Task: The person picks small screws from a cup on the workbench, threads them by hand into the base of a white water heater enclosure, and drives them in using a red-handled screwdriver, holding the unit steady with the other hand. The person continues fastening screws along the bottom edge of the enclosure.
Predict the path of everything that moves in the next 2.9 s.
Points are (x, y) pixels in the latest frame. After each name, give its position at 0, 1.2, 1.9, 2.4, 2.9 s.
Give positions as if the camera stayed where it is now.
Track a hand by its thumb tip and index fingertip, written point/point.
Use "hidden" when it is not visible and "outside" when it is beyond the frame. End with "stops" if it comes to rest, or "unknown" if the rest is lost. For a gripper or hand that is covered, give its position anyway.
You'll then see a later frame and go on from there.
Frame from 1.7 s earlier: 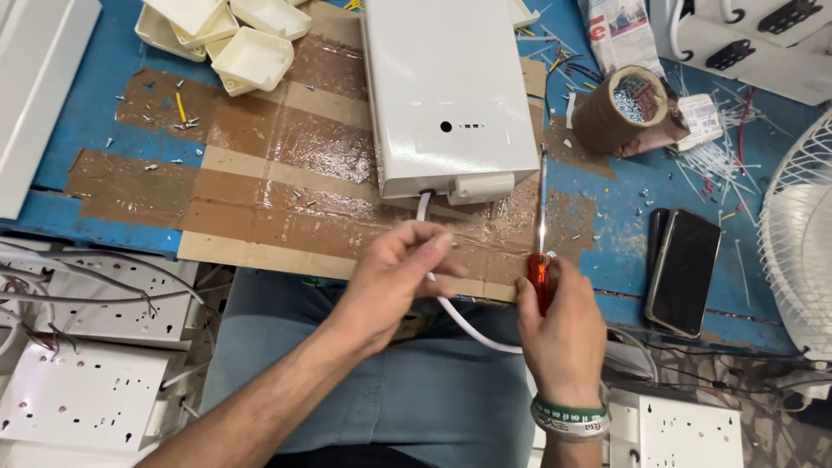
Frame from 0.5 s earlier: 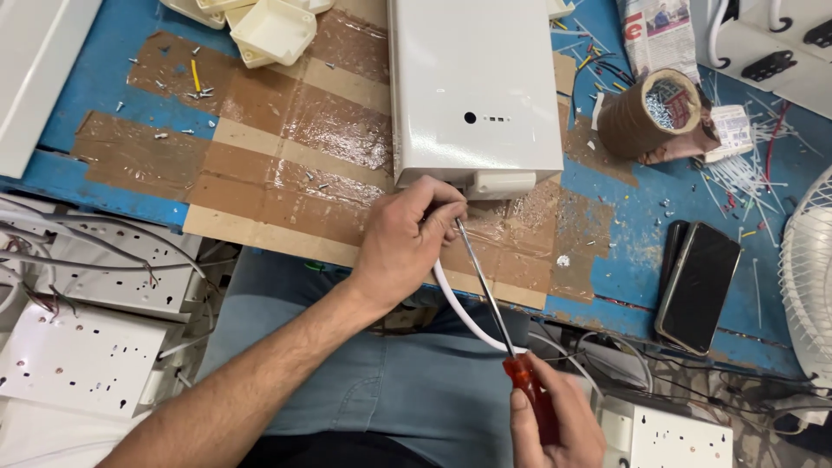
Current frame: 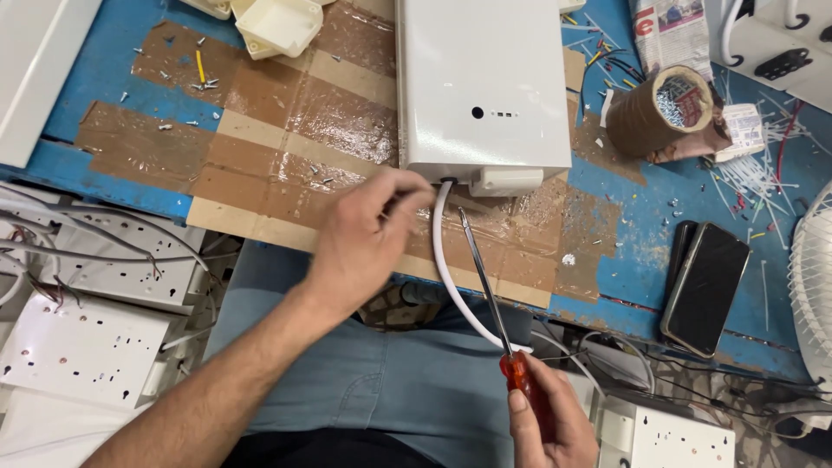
red-handled screwdriver: (504, 341) (512, 333) (511, 321) (492, 326) (490, 321)
small metal screw: (462, 211) (493, 197) (495, 196) stops
left hand: (423, 196)/(422, 190) (484, 198)/(499, 204) (488, 214)/(487, 193) (491, 213)/(488, 190) (498, 212)/(496, 192)
right hand: (517, 393)/(527, 358) (518, 381)/(517, 350) (527, 360)/(510, 336) (507, 361)/(483, 334) (504, 347)/(472, 333)

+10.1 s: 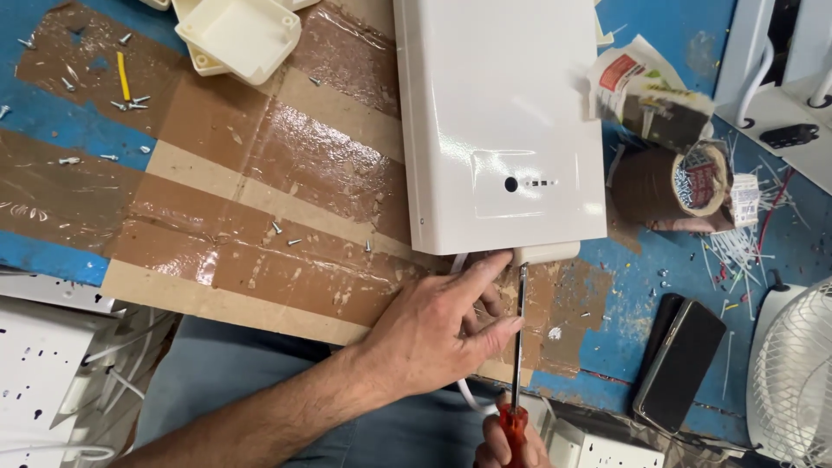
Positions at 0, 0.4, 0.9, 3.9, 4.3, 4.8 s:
red-handled screwdriver: (515, 387) (516, 382) (520, 378) hidden (515, 363) (518, 357)
small metal screw: (523, 266) (519, 258) (524, 255) hidden (511, 235) (508, 234)
left hand: (514, 329)/(507, 251) (515, 304)/(527, 294) (525, 294)/(534, 303) (520, 292)/(527, 317) (525, 293)/(532, 316) (563, 289)/(533, 295)

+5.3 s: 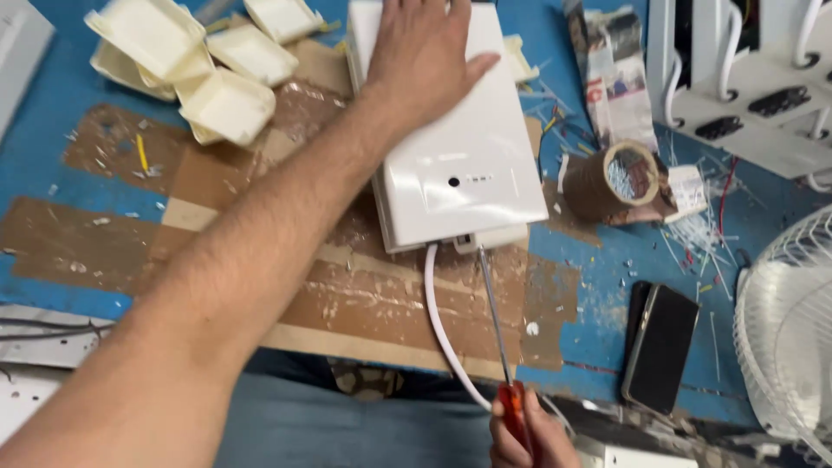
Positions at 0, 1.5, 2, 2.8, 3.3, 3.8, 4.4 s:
left hand: (494, 62)/(462, 4) (480, 52)/outside (481, 55)/(453, 7) stops
right hand: (519, 407)/(499, 402) (508, 398)/(488, 388) (510, 394)/(504, 385) (521, 403)/(495, 396) (518, 395)/(497, 392) (537, 384)/(499, 380) (522, 391)/(510, 377)

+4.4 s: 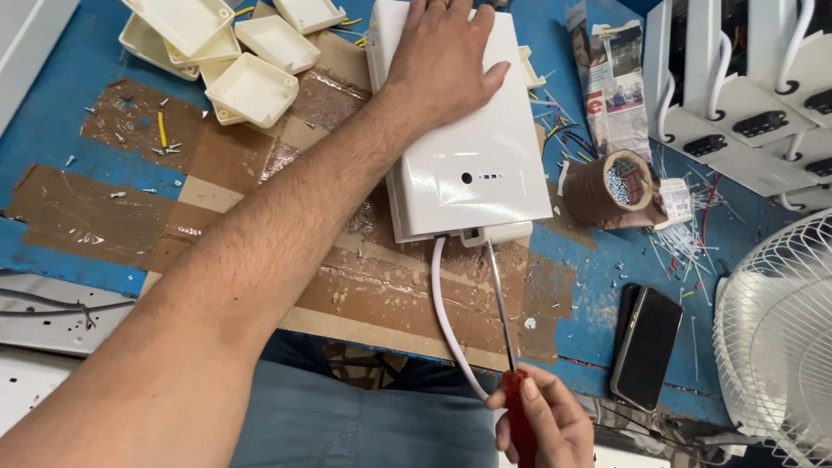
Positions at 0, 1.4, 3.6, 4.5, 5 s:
red-handled screwdriver: (510, 355) (515, 355) (500, 366) (493, 359) (469, 343)
small metal screw: (489, 241) (492, 244) hidden hidden (466, 234)
left hand: (503, 64)/(480, 7) (502, 64)/(480, 8) (494, 79)/(478, 18) (500, 80)/(492, 44) unknown
right hand: (527, 386)/(514, 373) (517, 384)/(519, 375) (500, 401)/(500, 390) (502, 395)/(498, 378) (486, 369)/(463, 367)

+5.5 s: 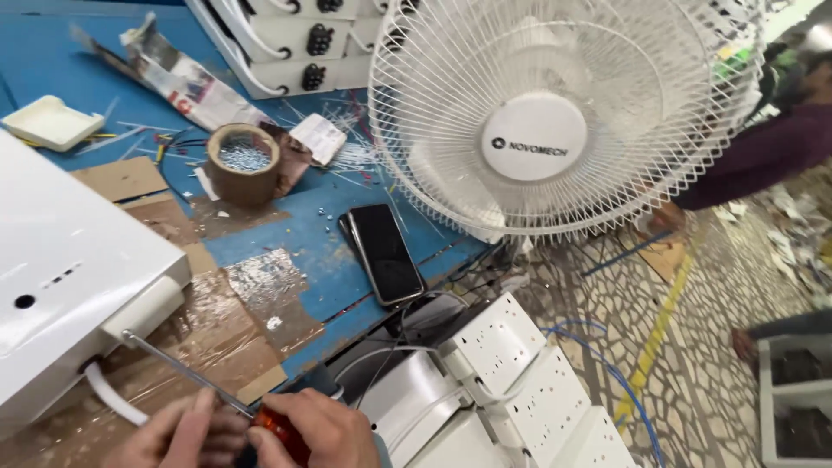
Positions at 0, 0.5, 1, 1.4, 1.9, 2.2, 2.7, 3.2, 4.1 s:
red-handled screwdriver: (239, 406) (272, 400) (296, 380) (300, 358) (315, 348) (308, 361) (296, 384) (304, 377) (309, 380)
small metal screw: (126, 334) (158, 319) (182, 307) (198, 284) (208, 282) (202, 289) (193, 301) (202, 292) (208, 297)
left hand: (204, 398)/(221, 403) (233, 375)/(252, 391) (222, 361)/(250, 365) (198, 341)/(131, 314) (189, 337)/(144, 320) (169, 337)/(141, 328) (153, 344)/(131, 333) (148, 345)/(129, 333) (157, 347)/(136, 338)
right hand: (253, 437)/(268, 401) (333, 424)/(306, 456) (359, 392)/(312, 421) (326, 401)/(324, 368) (348, 378)/(348, 349) unknown

